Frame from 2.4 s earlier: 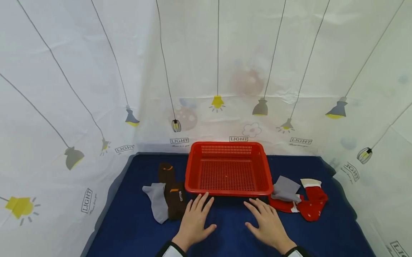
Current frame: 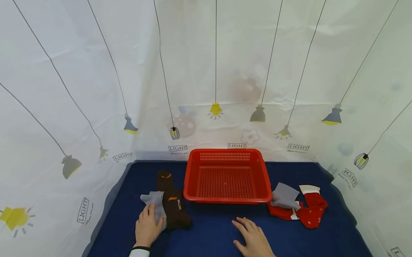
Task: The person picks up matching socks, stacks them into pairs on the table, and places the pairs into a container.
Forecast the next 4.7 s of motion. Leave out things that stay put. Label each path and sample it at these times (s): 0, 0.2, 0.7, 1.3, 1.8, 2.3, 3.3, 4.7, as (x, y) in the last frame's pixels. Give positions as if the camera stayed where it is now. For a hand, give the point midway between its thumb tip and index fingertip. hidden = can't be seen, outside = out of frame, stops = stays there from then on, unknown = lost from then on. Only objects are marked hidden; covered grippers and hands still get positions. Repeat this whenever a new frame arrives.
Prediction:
gray sock: (156, 205) (156, 205) (156, 205) (156, 201) (154, 200) (153, 200) (166, 211) (210, 212)
left hand: (161, 207) (159, 207) (162, 208) (167, 209) (163, 210) (160, 212) (175, 219) (223, 218)

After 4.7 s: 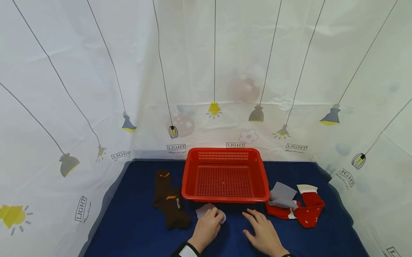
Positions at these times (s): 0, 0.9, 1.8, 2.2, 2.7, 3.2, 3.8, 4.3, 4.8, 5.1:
gray sock: (207, 211) (243, 220) (231, 226) (230, 228) (225, 230) (225, 231) (224, 232) (229, 226) (232, 229) (232, 228)
left hand: (221, 217) (240, 219) (218, 233) (218, 235) (209, 237) (211, 238) (210, 237) (208, 227) stops
right hand: (242, 218) (250, 218) (243, 217) (240, 217) (236, 219) (234, 222) (235, 226) (245, 226) (248, 232) (250, 231)

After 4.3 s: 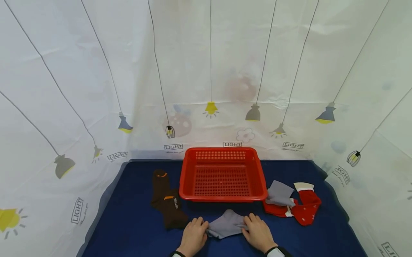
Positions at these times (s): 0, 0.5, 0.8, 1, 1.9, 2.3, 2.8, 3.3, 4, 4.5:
gray sock: (227, 225) (230, 228) (230, 227) (230, 228) (230, 227) (230, 227) (231, 229) (231, 233) (231, 242) (227, 234)
left hand: (206, 227) (207, 226) (208, 227) (211, 231) (212, 232) (212, 230) (210, 231) (209, 231) (209, 237) (208, 229)
right hand: (243, 225) (246, 231) (248, 230) (247, 229) (245, 231) (246, 229) (247, 232) (247, 232) (246, 235) (243, 224)

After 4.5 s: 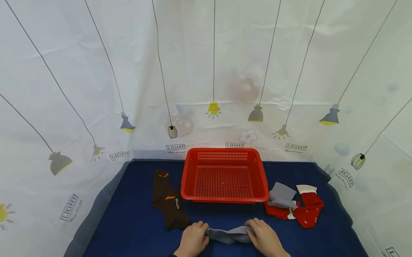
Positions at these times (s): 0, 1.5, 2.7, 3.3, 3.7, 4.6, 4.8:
gray sock: (229, 236) (225, 226) (224, 227) (226, 234) stops
left hand: (209, 230) (201, 217) (201, 226) (203, 232) stops
right hand: (244, 226) (244, 216) (246, 227) (249, 232) (250, 235) (261, 212) (267, 205)

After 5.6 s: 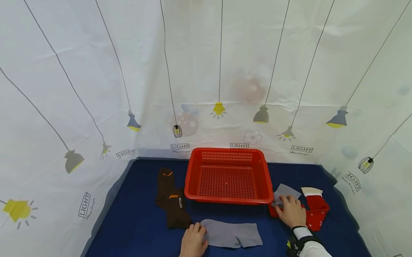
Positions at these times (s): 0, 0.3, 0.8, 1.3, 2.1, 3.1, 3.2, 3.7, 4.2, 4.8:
gray sock: (286, 193) (286, 194) (286, 196) (285, 202) (278, 212) (258, 214) (255, 213) (237, 216) (220, 218) (213, 223)
right hand: (275, 199) (277, 200) (280, 200) (280, 208) (270, 221) (249, 220) (247, 220) (232, 220) (222, 219) (218, 218)

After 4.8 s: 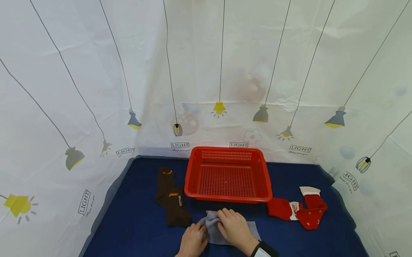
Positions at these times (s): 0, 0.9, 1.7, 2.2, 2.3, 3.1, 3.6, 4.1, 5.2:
gray sock: (213, 221) (230, 219) (228, 218) (229, 218) (229, 218) (233, 219) (233, 222) stops
left hand: (207, 233) (210, 230) (217, 220) (220, 218) (219, 218) (214, 214) (212, 217) (213, 216) (218, 217)
right hand: (217, 216) (239, 214) (234, 220) (236, 220) (237, 220) (249, 212) (252, 217) (252, 218) (247, 223)

